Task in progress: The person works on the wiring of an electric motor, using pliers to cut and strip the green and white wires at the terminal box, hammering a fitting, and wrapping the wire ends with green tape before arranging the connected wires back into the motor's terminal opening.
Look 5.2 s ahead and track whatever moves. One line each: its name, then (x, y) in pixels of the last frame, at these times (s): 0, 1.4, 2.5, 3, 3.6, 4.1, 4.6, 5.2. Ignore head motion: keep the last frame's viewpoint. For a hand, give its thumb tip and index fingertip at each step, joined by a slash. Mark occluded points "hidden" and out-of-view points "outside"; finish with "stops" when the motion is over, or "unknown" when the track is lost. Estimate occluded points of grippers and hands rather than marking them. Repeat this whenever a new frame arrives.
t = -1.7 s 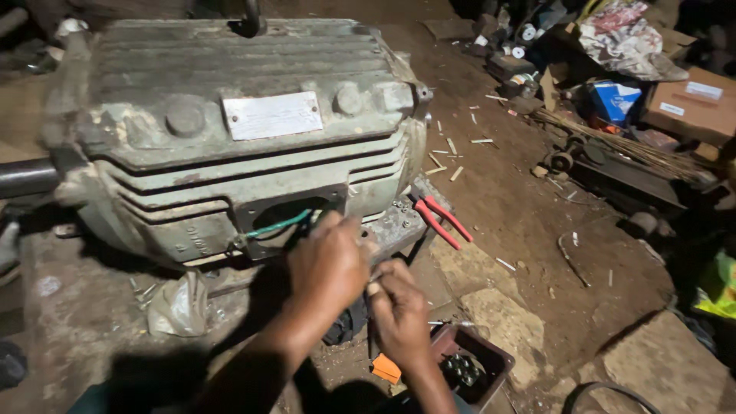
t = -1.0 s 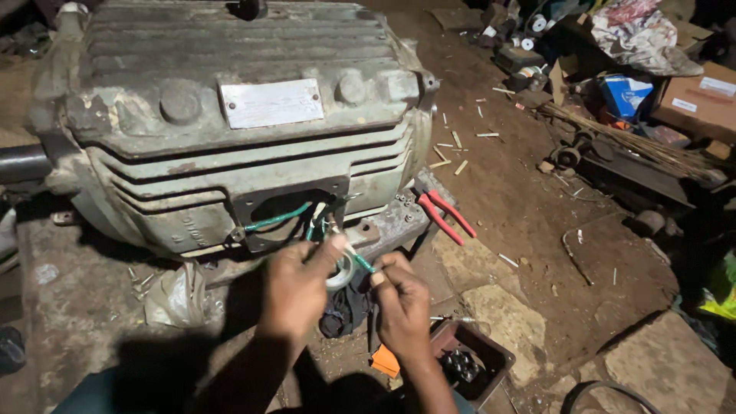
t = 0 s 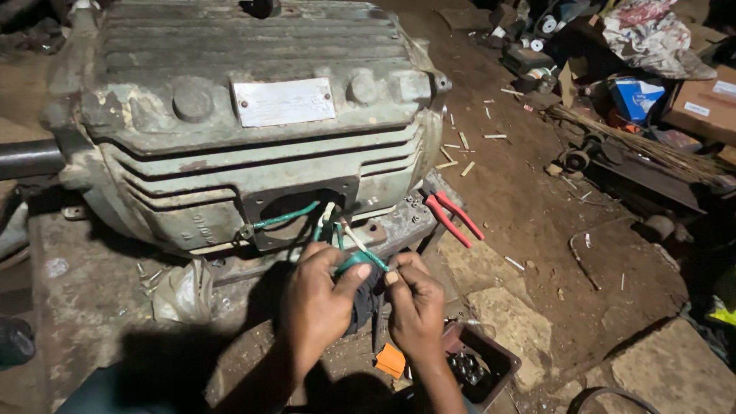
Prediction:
green tape roll: (353, 265) (345, 264) (366, 245) (352, 261) (362, 251) (370, 241) (388, 238) (391, 249)
bunch of green-taped wires with ring terminals: (368, 254) (364, 252) (370, 255) (372, 250) (324, 214) (382, 242) (397, 224) (393, 227)
left hand: (363, 268)/(347, 262) (350, 245)/(342, 262) (356, 252)/(342, 233) (334, 230)/(343, 242) (396, 225)/(379, 211) (338, 238)/(361, 230) (376, 223)/(375, 217) (381, 229)/(382, 224)
right hand: (391, 277)/(392, 291) (387, 277)/(386, 293) (388, 280)/(394, 296) (399, 270)/(398, 285) (394, 276)/(393, 283) (407, 257)/(403, 269) (374, 255)/(383, 249) (412, 230)/(421, 232)

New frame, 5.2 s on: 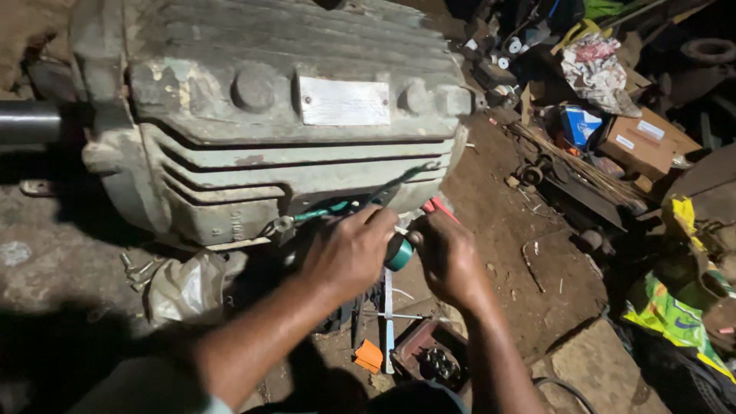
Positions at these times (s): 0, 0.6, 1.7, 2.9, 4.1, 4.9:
green tape roll: (398, 252) (394, 245) (384, 244) (371, 240) (370, 241) hidden
bunch of green-taped wires with ring terminals: (398, 230) (382, 226) (379, 233) (364, 228) (364, 229) (350, 203)
left hand: (390, 232)/(390, 226) (400, 231)/(391, 238) (388, 241)/(374, 244) (381, 252)/(372, 237) (380, 250)/(368, 244) (417, 234)/(406, 220)
right hand: (413, 234)/(421, 236) (415, 246)/(420, 245) (402, 248)/(399, 242) (402, 255)/(394, 231) (392, 250)/(390, 236) (387, 266)/(395, 260)

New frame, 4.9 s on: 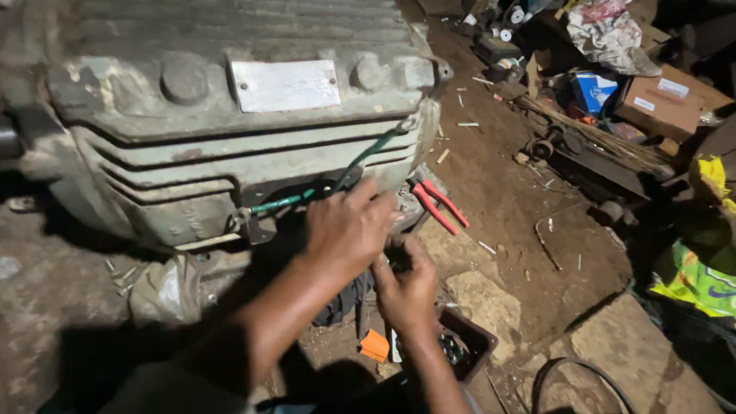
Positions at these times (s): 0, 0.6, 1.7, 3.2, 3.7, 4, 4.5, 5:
bunch of green-taped wires with ring terminals: (336, 193) (388, 223) (372, 219) (328, 218) (347, 208) (344, 208) (330, 223) (328, 217)
left hand: (401, 219)/(388, 205) (368, 218)/(373, 215) (351, 218)/(359, 207) (309, 258)/(305, 247) (331, 197)/(344, 206) (332, 200)/(351, 207) (320, 210)/(312, 208) (345, 219)/(339, 206)
right hand: (376, 254)/(384, 247) (368, 253)/(395, 213) (327, 352)/(335, 332) (350, 236)/(346, 240) (354, 248)/(353, 252) (356, 253)/(353, 248) (355, 254)/(361, 260) (344, 264)/(346, 255)

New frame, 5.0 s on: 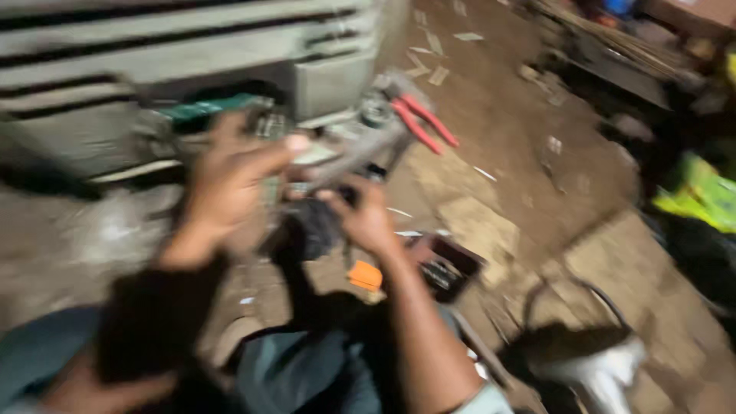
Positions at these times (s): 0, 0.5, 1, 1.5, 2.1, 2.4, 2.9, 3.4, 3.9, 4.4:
orange insulation sheet: (366, 276) (366, 276) (366, 276) (363, 271) (378, 260) (286, 253) (329, 261) (357, 276) (296, 230) (219, 176)
bunch of green-taped wires with ring terminals: (267, 129) (283, 151) stops
left hand: (300, 137)/(297, 125) (241, 146)/(247, 138) (205, 234)/(197, 222) (208, 257)/(197, 239) (383, 253)/(390, 242) (325, 267)/(314, 246) (340, 257)/(328, 240) (333, 255)/(324, 242) (295, 232)/(282, 210) (226, 173)/(205, 140)
right hand: (316, 193)/(320, 184) (271, 240)/(277, 229) (381, 221)/(384, 214) (362, 281)/(361, 264) (402, 270)/(396, 255) (461, 393)/(464, 389) outside outside (467, 322)/(468, 314) (311, 157)/(320, 137)

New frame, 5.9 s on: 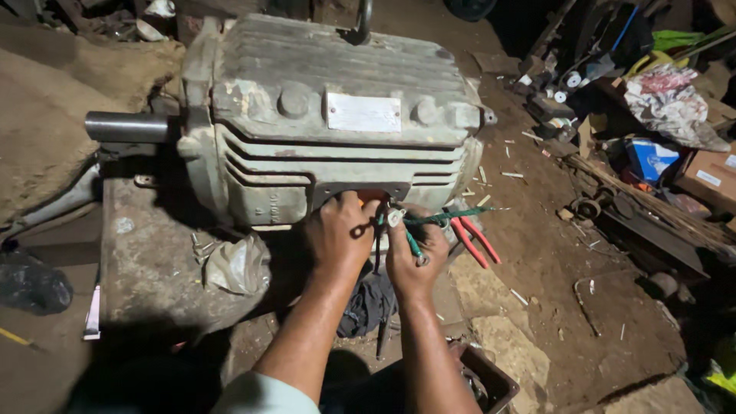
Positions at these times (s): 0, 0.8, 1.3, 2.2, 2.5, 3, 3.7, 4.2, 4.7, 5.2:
bunch of green-taped wires with ring terminals: (407, 228) (391, 231) (375, 236) (359, 237) (359, 237) (358, 233) (356, 242) (361, 240) (364, 236) (356, 240)
left hand: (372, 202)/(354, 205) (368, 213)/(367, 202) (360, 215)/(351, 208) (334, 238)/(333, 216) (354, 250)/(360, 215) (355, 229)/(353, 192) (302, 224)/(314, 208) (333, 228)/(323, 206) (349, 211)/(338, 206) (345, 216)/(332, 210)
right hand: (396, 216)/(398, 210) (382, 233)/(389, 217) (384, 236)/(386, 224) (378, 236)/(374, 236) (371, 235)/(355, 240) (355, 246)/(349, 232) (355, 252)/(345, 239) (369, 243)/(361, 244) (373, 246)/(363, 245) (364, 249)/(356, 246)

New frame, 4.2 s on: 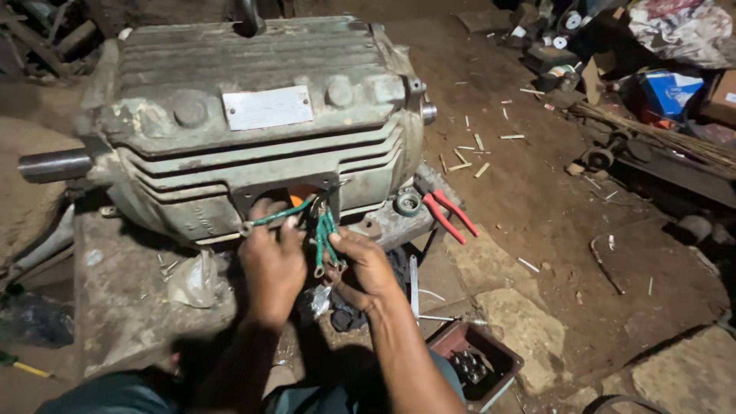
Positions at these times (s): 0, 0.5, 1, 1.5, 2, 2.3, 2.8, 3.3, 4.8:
bunch of green-taped wires with ring terminals: (324, 233) (323, 229) (322, 234) (320, 214) (327, 235) (324, 220) (321, 231) (325, 234) (324, 228)
left hand: (293, 227)/(280, 206) (308, 207)/(297, 203) (306, 212)/(292, 208) (302, 217)/(300, 222) (307, 213)/(297, 208) (309, 216)/(306, 218) (290, 222)/(285, 206) (299, 213)/(296, 211) (325, 244)/(314, 246)
right hand: (332, 236)/(325, 238) (333, 238)/(324, 239) (330, 242)/(322, 240) (349, 211)/(334, 227) (327, 232)/(322, 236) (328, 226)/(318, 221) (320, 240)/(315, 229) (322, 241)/(318, 232) (342, 246)/(336, 244)

